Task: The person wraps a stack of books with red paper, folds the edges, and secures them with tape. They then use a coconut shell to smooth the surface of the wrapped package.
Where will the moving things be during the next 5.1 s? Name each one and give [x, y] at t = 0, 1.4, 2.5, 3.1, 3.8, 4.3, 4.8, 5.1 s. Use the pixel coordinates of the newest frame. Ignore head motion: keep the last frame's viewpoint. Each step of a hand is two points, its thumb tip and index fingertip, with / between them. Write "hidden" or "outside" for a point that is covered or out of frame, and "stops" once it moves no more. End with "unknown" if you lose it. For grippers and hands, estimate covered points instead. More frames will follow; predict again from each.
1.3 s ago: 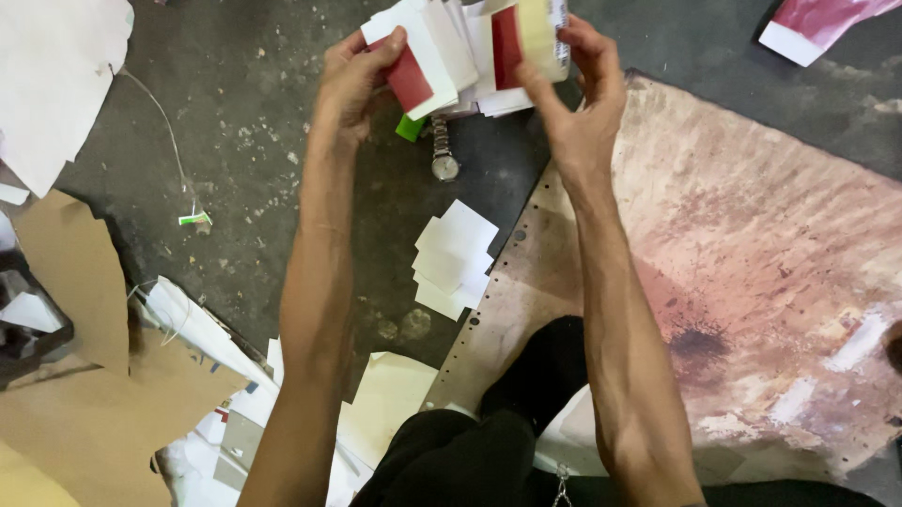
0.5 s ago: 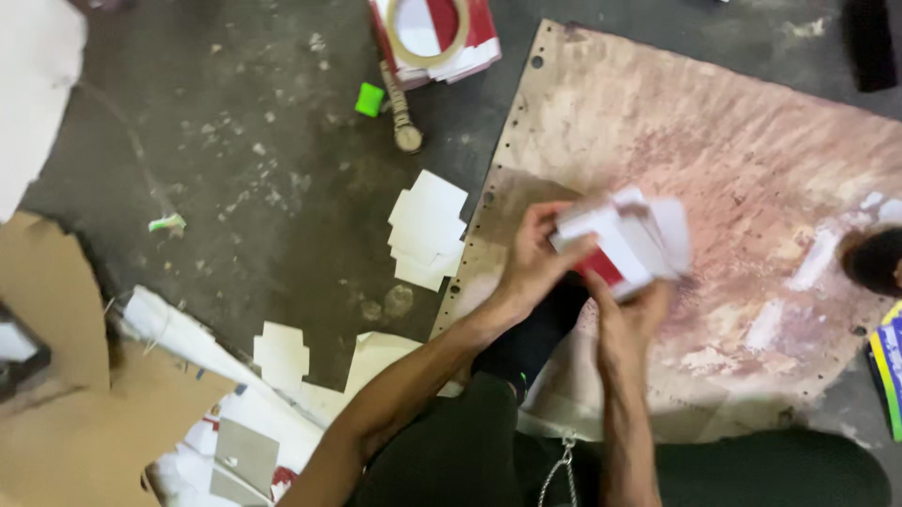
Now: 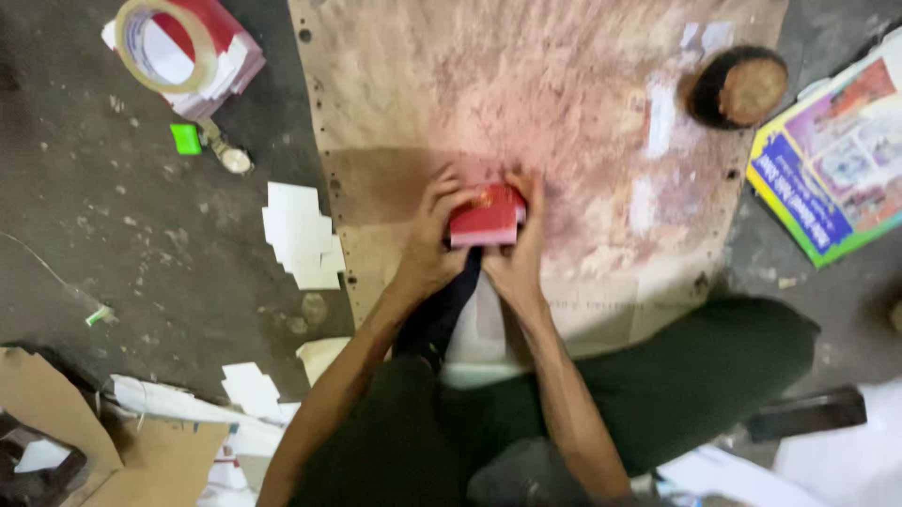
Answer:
stack of red and white paper cutouts: [485, 215] [469, 231] [492, 224] [497, 229] [527, 214] [533, 194] [525, 198] [522, 199]
left hand: [483, 258]/[485, 220] [475, 247]/[476, 225] [479, 249]/[474, 232] [477, 251]/[473, 235] [503, 233]/[504, 214] [499, 232]/[499, 197] [495, 252]/[519, 227] [493, 253]/[523, 224]
right hand: [485, 242]/[537, 186] [499, 253]/[509, 240] [515, 232]/[531, 227] [509, 240]/[521, 228] [531, 223]/[587, 212] [533, 212]/[588, 187] [527, 210]/[579, 173] [529, 220]/[578, 172]

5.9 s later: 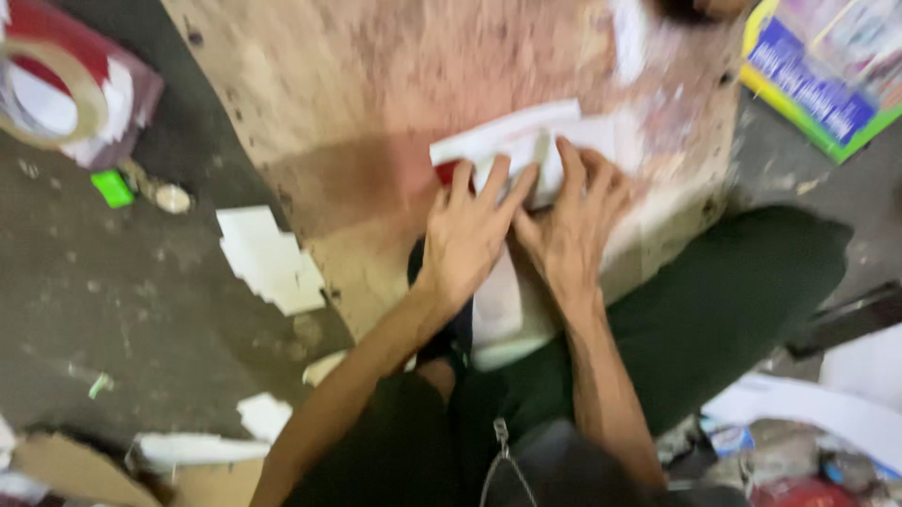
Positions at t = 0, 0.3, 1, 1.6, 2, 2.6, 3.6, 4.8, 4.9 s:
stack of red and white paper cutouts: [519, 152] [529, 158] [529, 156] [536, 154] [517, 128] [507, 166] [525, 167] [508, 157] [506, 161]
dark round coconut shell: [705, 6] outside outside [592, 178] [533, 139] [613, 156] [566, 175] [887, 16] [829, 74]
left hand: [496, 215]/[530, 158] [509, 203]/[518, 173] [509, 204]/[516, 175] [514, 207]/[492, 126] [495, 199]/[484, 128] [501, 202]/[534, 162] [475, 203]/[492, 131] [473, 211]/[520, 170] [471, 212]/[520, 161]
right hand: [528, 193]/[579, 133] [688, 25]/outside outside [573, 199]/[621, 144] [533, 183]/[556, 142] [594, 146]/[610, 108] [546, 174]/[573, 138] [868, 53]/[895, 47] [824, 79]/[868, 38]

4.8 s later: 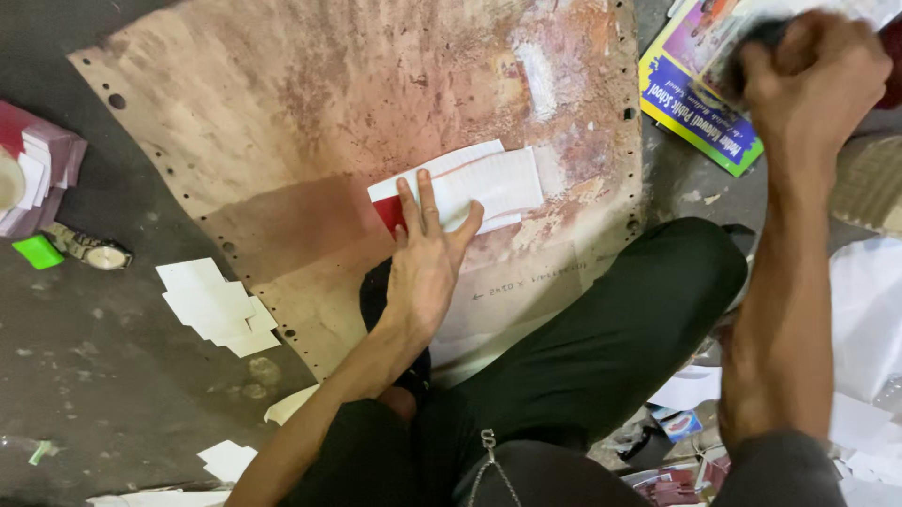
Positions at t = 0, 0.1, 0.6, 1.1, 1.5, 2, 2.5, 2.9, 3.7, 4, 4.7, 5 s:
stack of red and white paper cutouts: [459, 190] [458, 194] [485, 187] [470, 203] [463, 168] [474, 174] [487, 179] [495, 186] [492, 179] [486, 188] stops
dark round coconut shell: [772, 54] [732, 105] [512, 220] [526, 215] [565, 173] [540, 144] [562, 202] [619, 127] stops
left hand: [431, 244]/[473, 202] [429, 244]/[471, 194] [458, 243]/[439, 165] [438, 231]/[460, 176] [441, 237]/[485, 191] [452, 243]/[491, 192] [462, 229]/[458, 189] [452, 218]/[468, 172] [458, 232]/[470, 193] [467, 215]/[472, 168] [466, 215]/[477, 171] [475, 214]/[481, 169]
right hand: [763, 83]/[784, 77] [729, 108]/[759, 73] [500, 230]/[532, 197] [503, 203]/[525, 165] [553, 200]/[560, 167] [521, 154]/[558, 111] [549, 192]/[594, 166] [571, 205]/[601, 170] [484, 245]/[506, 186] [485, 243]/[526, 219] [498, 228]/[564, 206] [511, 215]/[537, 195]

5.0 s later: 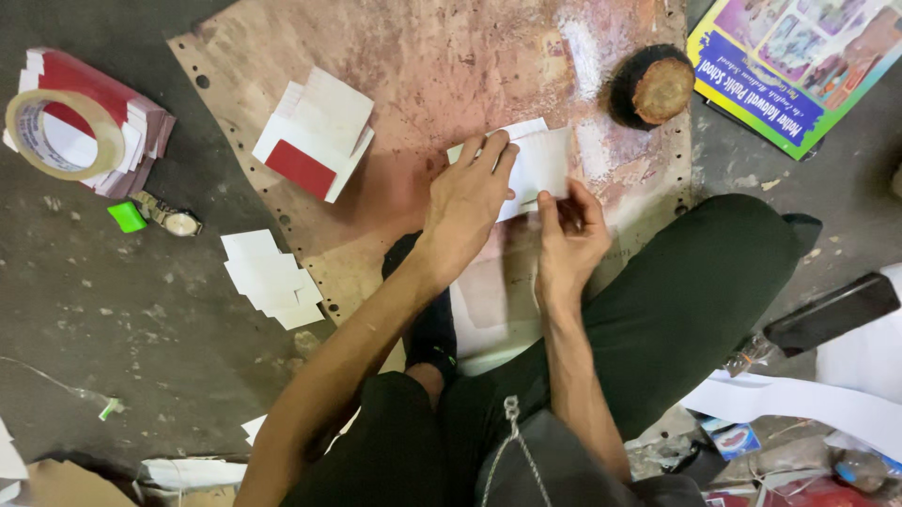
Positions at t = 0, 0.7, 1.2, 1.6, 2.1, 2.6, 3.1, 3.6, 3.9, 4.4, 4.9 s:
stack of red and white paper cutouts: [516, 168] [500, 203] [487, 224] [403, 239] [432, 231] [377, 208] [416, 229] [432, 215] [452, 252] stops
left hand: [508, 194]/[515, 147] [480, 226]/[480, 215] [459, 249]/[446, 213] [401, 257]/[399, 230] [413, 249]/[399, 223] [384, 249]/[387, 221] [429, 271]/[419, 230] [416, 250]/[411, 227] [434, 266]/[421, 232] [434, 270]/[409, 232] [424, 271]/[411, 222]
right hand: [545, 198]/[573, 178] [511, 225]/[519, 214] [483, 238]/[504, 212] [535, 332]/[524, 330] [484, 266]/[495, 240] [470, 273]/[483, 246] [488, 266]/[492, 255] [493, 279]/[493, 263] [499, 265]/[494, 252] [497, 260]/[495, 232] [492, 252]/[483, 233]

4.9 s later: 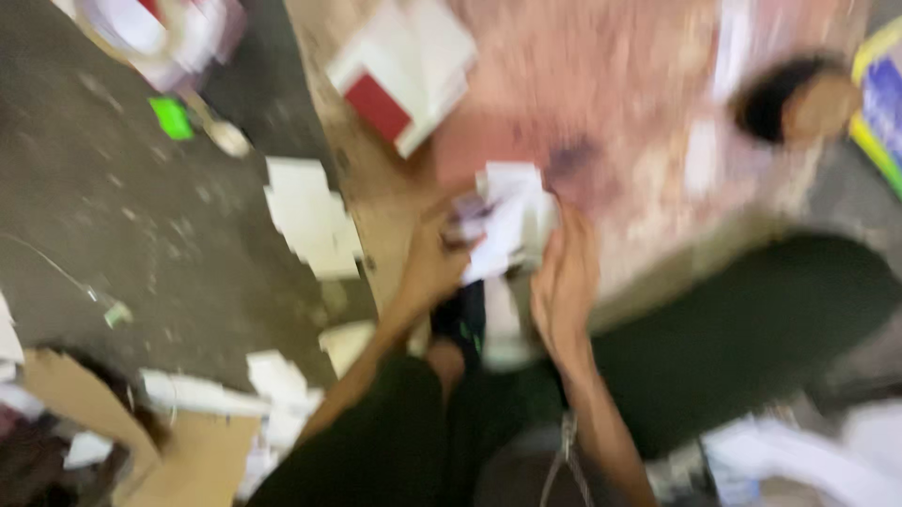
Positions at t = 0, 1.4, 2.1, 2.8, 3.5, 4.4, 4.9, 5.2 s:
stack of red and white paper cutouts: [499, 225] [503, 230] [494, 224] [515, 228] [498, 218] [493, 200] [480, 196] [482, 209]
left hand: [457, 237]/[453, 182] [466, 223]/[467, 187] [451, 228]/[459, 186] [482, 217]/[474, 188] [474, 204]/[463, 180] [469, 220]/[459, 223] [462, 212]/[442, 198] [464, 191]/[447, 174]
right hand: [540, 231]/[532, 209] [540, 230]/[541, 206] [529, 228]/[533, 204] [541, 228]/[546, 205] [526, 220]/[520, 202] [528, 238]/[528, 225] [520, 228]/[523, 199] [520, 210]/[521, 186]

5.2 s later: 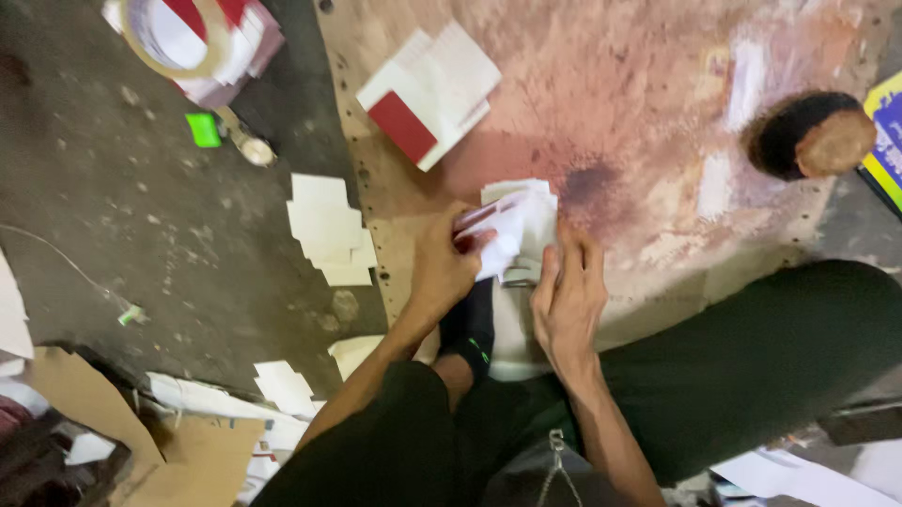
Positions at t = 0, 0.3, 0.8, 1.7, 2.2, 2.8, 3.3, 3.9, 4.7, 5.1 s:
stack of red and white paper cutouts: [505, 231] [501, 194] [491, 202] [508, 239] [508, 243] [502, 225] [508, 242] [509, 231] [467, 226] [453, 193]
left hand: [487, 213]/[472, 197] [477, 203]/[471, 185] [477, 214]/[467, 204] [494, 225]/[471, 187] [494, 233]/[471, 197] [483, 222]/[473, 197] [491, 228]/[473, 205] [490, 217]/[473, 202] [463, 217]/[455, 196] [456, 211]/[449, 203]
right hand: [542, 234]/[544, 212] [547, 241]/[549, 219] [546, 257]/[544, 234] [544, 241]/[543, 222] [539, 251]/[544, 226] [528, 260]/[547, 229] [538, 252]/[540, 235] [533, 257]/[545, 227] [526, 259]/[545, 231] [506, 269]/[534, 243]

